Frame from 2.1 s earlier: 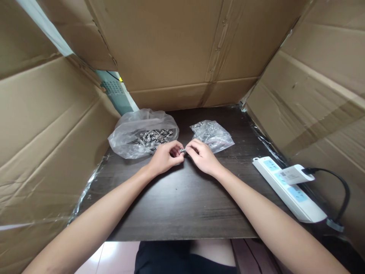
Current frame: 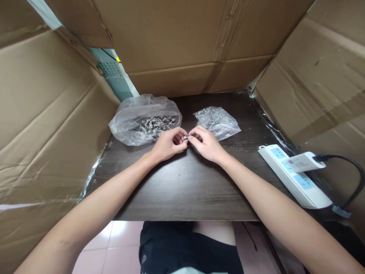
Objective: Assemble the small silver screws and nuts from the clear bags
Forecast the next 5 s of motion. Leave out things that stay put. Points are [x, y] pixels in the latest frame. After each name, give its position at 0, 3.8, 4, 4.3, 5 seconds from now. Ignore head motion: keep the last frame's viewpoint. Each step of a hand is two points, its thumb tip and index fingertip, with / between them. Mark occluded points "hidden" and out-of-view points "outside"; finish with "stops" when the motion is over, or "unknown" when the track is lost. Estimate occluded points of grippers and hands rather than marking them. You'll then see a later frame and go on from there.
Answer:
right hand: [189, 137]/[189, 140] [193, 132]/[195, 139] [193, 131]/[194, 139] [194, 131]/[195, 138] [189, 138]/[189, 141]

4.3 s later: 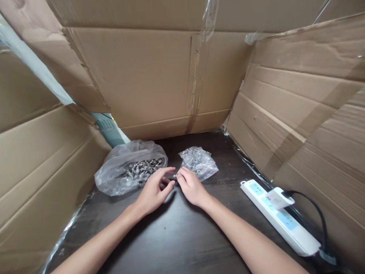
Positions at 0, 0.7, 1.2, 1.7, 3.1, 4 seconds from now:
small silver screw with nut: [175, 177] [172, 184] [170, 186] [171, 180] [173, 181] [172, 184]
left hand: [174, 180]/[176, 170] [173, 188]/[172, 186] [171, 190]/[169, 189] [173, 185]/[171, 183] [173, 185]/[172, 181] [174, 187]/[173, 184]
right hand: [179, 174]/[180, 181] [175, 182]/[175, 185] [172, 179]/[177, 190] [175, 180]/[172, 179] [176, 180]/[176, 181] [175, 177]/[176, 184]

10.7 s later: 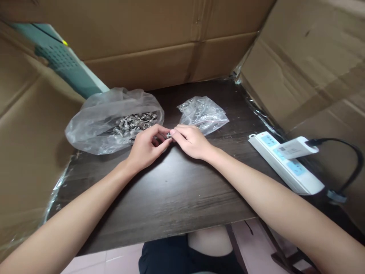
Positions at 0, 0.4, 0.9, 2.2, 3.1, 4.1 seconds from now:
left hand: [173, 140]/[170, 135] [172, 140]/[171, 135] [172, 141]/[170, 136] [170, 144]/[169, 141] stops

